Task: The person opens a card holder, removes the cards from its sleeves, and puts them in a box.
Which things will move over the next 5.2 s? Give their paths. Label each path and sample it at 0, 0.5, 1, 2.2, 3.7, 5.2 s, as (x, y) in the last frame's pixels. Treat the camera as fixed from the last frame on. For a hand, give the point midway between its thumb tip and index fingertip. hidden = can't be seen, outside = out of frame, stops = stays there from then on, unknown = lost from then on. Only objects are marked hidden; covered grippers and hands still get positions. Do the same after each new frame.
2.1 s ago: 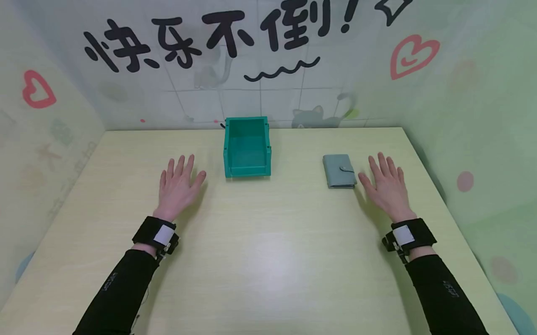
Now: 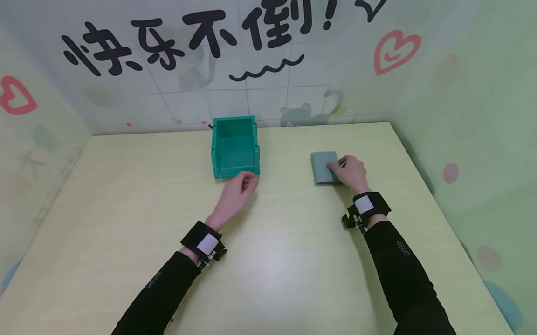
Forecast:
gray-blue card holder: (326, 168) (306, 179) (285, 192) (272, 212) stops
left hand: (252, 178) (271, 179) (269, 182) (260, 198) (261, 198) (268, 191)
right hand: (328, 164) (310, 178) (290, 190) (275, 210) (282, 204) (284, 202)

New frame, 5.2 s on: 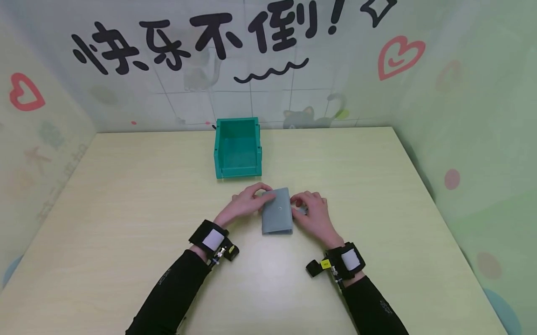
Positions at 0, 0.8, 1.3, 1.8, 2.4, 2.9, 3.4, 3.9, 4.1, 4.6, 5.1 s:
gray-blue card holder: (277, 212) (273, 215) (261, 214) stops
pink patterned card: hidden (274, 213) (274, 213) (274, 213) (274, 213) (272, 214) (271, 213) (270, 213) (270, 213) (268, 214) (263, 214)
left hand: (270, 192) (258, 191) (242, 198) (239, 198) (258, 203) (258, 202) (257, 203) (257, 202) (256, 202) (257, 204) (251, 205)
right hand: (286, 204) (279, 201) (277, 201) stops

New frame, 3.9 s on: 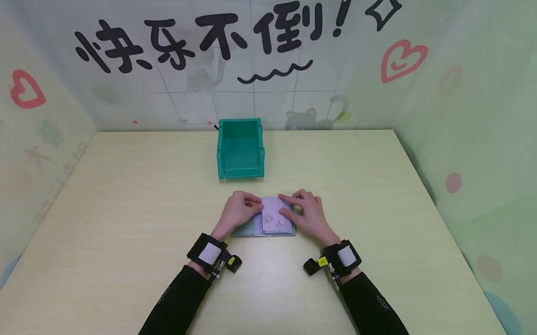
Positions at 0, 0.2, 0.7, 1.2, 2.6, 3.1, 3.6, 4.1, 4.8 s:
pink patterned card: (273, 214) (272, 214) (271, 215) (265, 215) (243, 164) (246, 152) (249, 155) stops
left hand: (260, 203) (259, 203) (259, 204) (254, 205) (235, 163) (240, 151) (245, 154) (249, 166) (250, 175)

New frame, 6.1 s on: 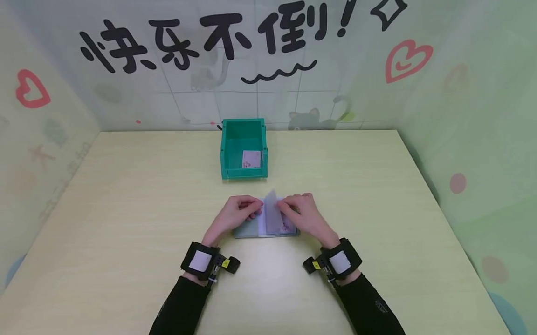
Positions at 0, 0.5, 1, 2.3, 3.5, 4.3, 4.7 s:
pink patterned card: hidden (276, 216) (276, 216) (277, 216) (274, 214) (269, 214) (260, 213)

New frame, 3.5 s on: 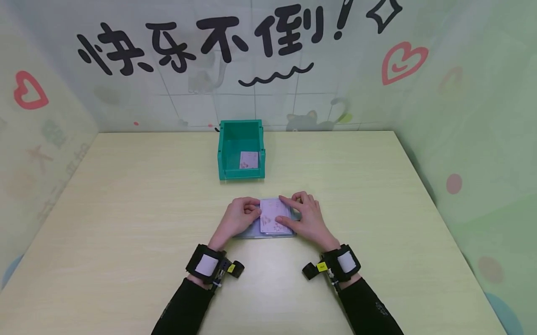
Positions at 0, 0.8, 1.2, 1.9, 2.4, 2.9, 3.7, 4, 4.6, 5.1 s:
pink patterned card: (271, 216) (266, 216) (258, 215) (247, 210) (244, 184) (247, 163) stops
left hand: (258, 206) (255, 205) (247, 205) (237, 199) (235, 177) (238, 160) (243, 157) (244, 164) (244, 169) (244, 170)

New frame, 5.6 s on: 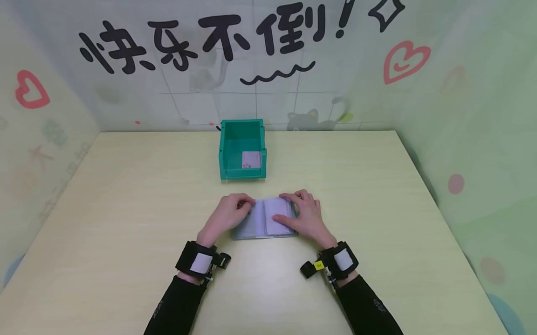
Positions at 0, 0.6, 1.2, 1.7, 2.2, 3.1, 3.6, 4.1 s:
left hand: (251, 202) (250, 204) (254, 203) (249, 208) (243, 203) (260, 205) stops

